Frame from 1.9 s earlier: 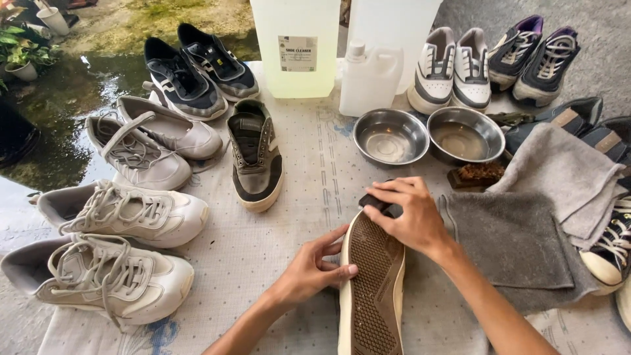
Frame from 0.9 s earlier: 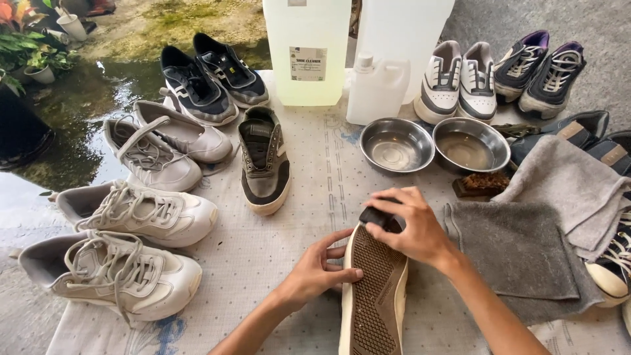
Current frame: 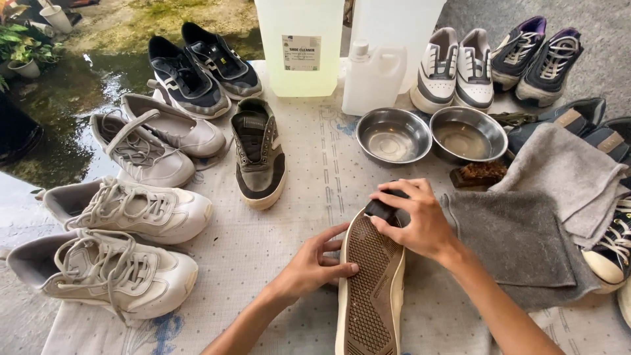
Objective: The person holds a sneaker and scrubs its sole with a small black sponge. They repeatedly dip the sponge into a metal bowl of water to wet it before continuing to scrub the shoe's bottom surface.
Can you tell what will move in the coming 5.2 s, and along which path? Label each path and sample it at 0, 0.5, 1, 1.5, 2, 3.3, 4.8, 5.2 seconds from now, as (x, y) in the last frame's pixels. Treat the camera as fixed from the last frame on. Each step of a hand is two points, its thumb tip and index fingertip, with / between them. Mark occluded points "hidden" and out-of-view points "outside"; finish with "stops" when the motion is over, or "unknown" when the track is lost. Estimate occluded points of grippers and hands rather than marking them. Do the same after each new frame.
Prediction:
sneaker with brown tread sole: (372, 286) (371, 284) (371, 287) (372, 286) (372, 287) (373, 287) (344, 280) (343, 277)
small black sponge: (385, 207) (378, 223) (368, 231) (367, 225) (367, 220) (370, 214) (398, 222) (400, 233)
left hand: (356, 268)/(353, 222) (355, 267)/(351, 222) (357, 268)/(353, 222) (358, 269)/(349, 219) (359, 269)/(351, 224) (359, 270)/(350, 223) (350, 257)/(327, 209) (355, 269)/(332, 206)
right hand: (373, 222)/(373, 196) (361, 239)/(358, 209) (359, 255)/(348, 224) (358, 247)/(348, 218) (357, 242)/(350, 213) (358, 233)/(352, 207) (396, 250)/(384, 218) (398, 266)/(385, 236)

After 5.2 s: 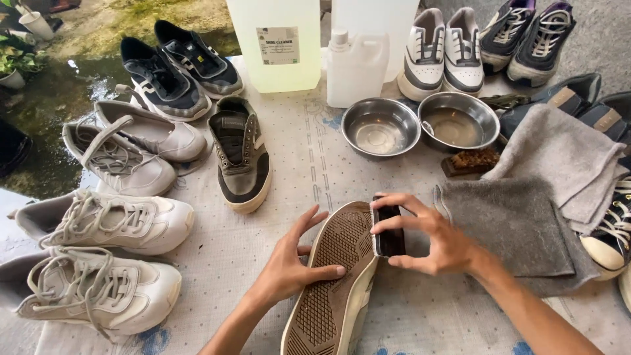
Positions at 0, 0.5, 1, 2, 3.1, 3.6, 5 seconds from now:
small black sponge: (388, 229) (392, 223) (391, 211) (387, 224) (388, 218) (387, 213) (376, 228)
right hand: (389, 263)/(374, 234) (379, 251)/(376, 222) (382, 236)/(375, 213) (385, 257)/(374, 230) (387, 251)/(375, 224) (378, 239)/(368, 212) (366, 249)/(352, 222)

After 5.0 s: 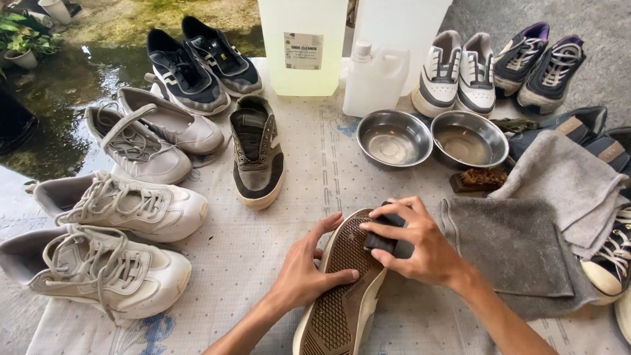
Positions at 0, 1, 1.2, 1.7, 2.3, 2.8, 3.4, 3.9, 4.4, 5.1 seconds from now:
small black sponge: (386, 235) (379, 231) (387, 215) (374, 238) (377, 225) (377, 223) (374, 241) (377, 238) (376, 202) (374, 206)
left hand: (359, 274)/(341, 213) (361, 271)/(340, 216) (360, 268)/(340, 215) (360, 269)/(341, 215) (361, 269)/(341, 215) (362, 269)/(342, 216) (360, 270)/(342, 217) (358, 269)/(340, 216) (360, 269)/(338, 215) (360, 268)/(322, 211)
right hand: (375, 254)/(363, 226) (371, 250)/(365, 214) (374, 232)/(373, 206) (366, 259)/(355, 228) (363, 247)/(361, 215) (366, 245)/(363, 215) (367, 263)/(358, 232) (372, 262)/(360, 231) (363, 211)/(365, 192) (362, 213)/(365, 192)

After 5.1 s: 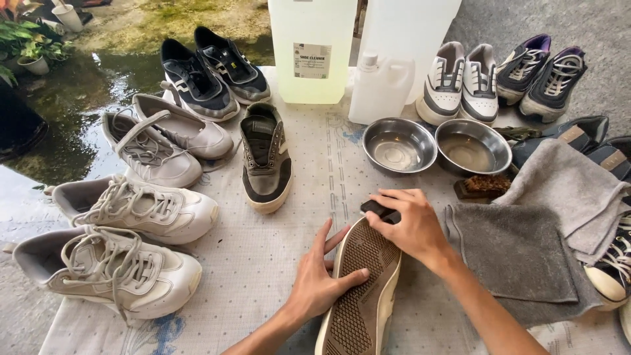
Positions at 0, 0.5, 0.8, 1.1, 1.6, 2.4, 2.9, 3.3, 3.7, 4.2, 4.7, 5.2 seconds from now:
small black sponge: (380, 210) (375, 213) (384, 210) (377, 224) (394, 222) (390, 234) (393, 251) (402, 243) (407, 236) (408, 225) (409, 252) (412, 223)
left hand: (367, 271)/(329, 215) (368, 271)/(330, 215) (368, 271)/(330, 214) (367, 271)/(331, 215) (367, 270)/(336, 217) (366, 272)/(339, 220) stops
right hand: (368, 217)/(371, 197) (361, 219)/(369, 195) (369, 218)/(379, 195) (363, 236)/(367, 209) (382, 237)/(383, 206) (378, 250)/(378, 221) (391, 277)/(376, 248) (400, 266)/(387, 237) (405, 264)/(390, 234) (400, 249)/(394, 220) (407, 283)/(390, 256) (400, 244)/(394, 218)

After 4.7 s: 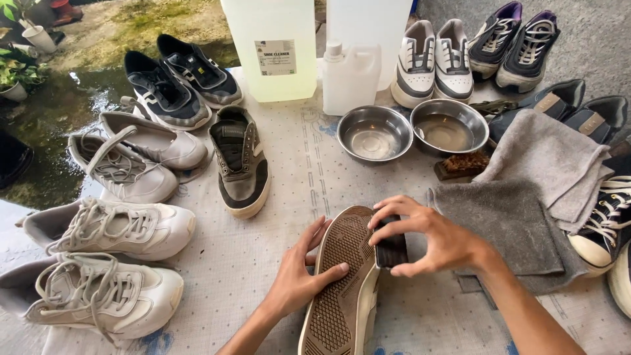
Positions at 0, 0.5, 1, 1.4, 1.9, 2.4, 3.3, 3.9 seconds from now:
small black sponge: (390, 243) (393, 212) (385, 239) (378, 247) (390, 221) (386, 239) (392, 213) (386, 235)
right hand: (390, 274)/(372, 248) (382, 235)/(375, 210) (379, 268)/(365, 238) (370, 273)/(357, 245) (379, 244)/(373, 214) (384, 269)/(369, 240) (378, 235)/(376, 208) (384, 268)/(366, 243)

